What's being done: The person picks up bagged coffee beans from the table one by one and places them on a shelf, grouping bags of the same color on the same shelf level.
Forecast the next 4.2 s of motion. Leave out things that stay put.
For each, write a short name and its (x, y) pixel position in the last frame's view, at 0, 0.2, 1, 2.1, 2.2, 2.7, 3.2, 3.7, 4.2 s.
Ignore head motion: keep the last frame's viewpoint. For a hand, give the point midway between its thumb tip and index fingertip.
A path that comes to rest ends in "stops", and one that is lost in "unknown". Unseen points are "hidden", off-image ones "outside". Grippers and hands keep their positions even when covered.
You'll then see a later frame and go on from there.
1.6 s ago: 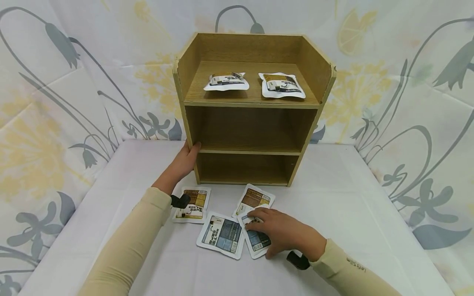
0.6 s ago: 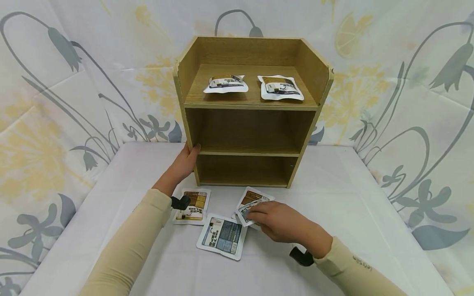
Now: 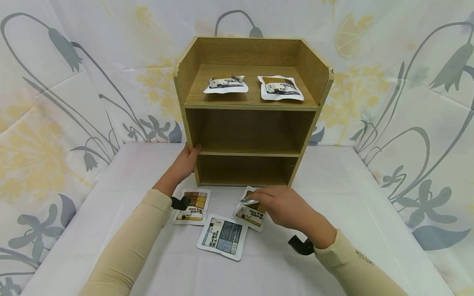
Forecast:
blue and white coffee bag: (251, 200) (252, 191) (261, 165) (272, 148) (272, 149) (271, 148) (271, 143) (270, 137) (271, 135)
right hand: (257, 199) (260, 190) (273, 164) (283, 147) (281, 148) (272, 154) (269, 152) (269, 146) (268, 142)

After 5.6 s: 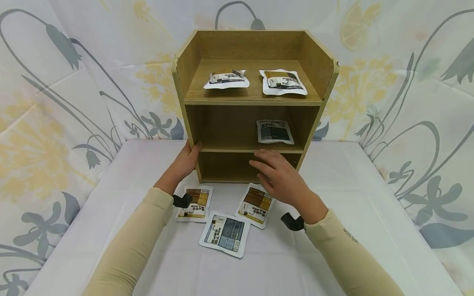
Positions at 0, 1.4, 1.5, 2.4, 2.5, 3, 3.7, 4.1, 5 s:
blue and white coffee bag: (225, 234) (225, 234) (225, 234) (222, 234) (221, 233) (221, 227) (226, 224) (231, 216) (234, 183)
right hand: (256, 169) (238, 228) (238, 230) (236, 241) (235, 239) (234, 229) (239, 217) (243, 206) (244, 178)

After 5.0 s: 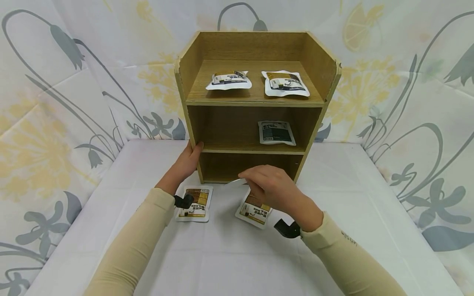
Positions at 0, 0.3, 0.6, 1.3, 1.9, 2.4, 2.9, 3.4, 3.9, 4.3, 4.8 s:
blue and white coffee bag: (236, 184) (234, 176) (235, 164) (236, 147) (235, 143) (233, 146) (233, 144) (231, 138) (231, 133) stops
right hand: (246, 179) (247, 171) (249, 160) (252, 142) (248, 139) (240, 151) (234, 152) (232, 149) (230, 142) stops

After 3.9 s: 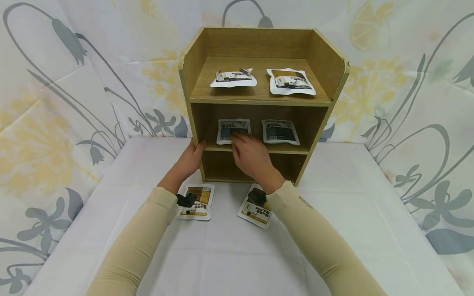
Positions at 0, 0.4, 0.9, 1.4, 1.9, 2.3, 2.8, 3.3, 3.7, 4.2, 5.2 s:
right hand: (233, 141) (232, 140) (230, 142) (230, 147) (226, 155) (223, 163) (218, 172) (214, 181) (212, 187) (205, 197) (200, 206)

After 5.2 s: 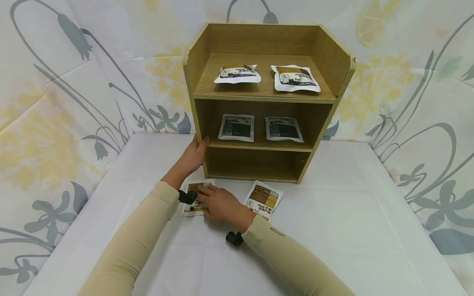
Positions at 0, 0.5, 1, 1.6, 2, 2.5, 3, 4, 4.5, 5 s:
brown and yellow coffee bag: (198, 198) (203, 201) (207, 203) (206, 201) (207, 197) (213, 193) (219, 182) (229, 168) stops
right hand: (202, 202) (205, 208) (210, 208) (209, 200) (216, 197) (221, 189) (225, 177) (236, 168) (233, 174) (228, 177)

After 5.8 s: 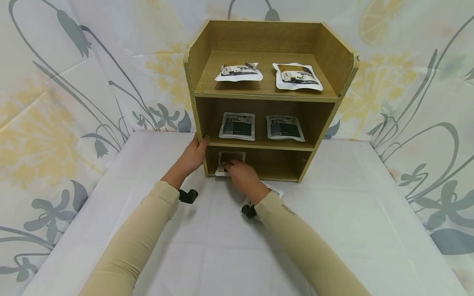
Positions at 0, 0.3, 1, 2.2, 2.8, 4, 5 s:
right hand: (229, 171) (230, 168) (230, 168) (233, 175) (240, 186) (252, 205) (258, 204)

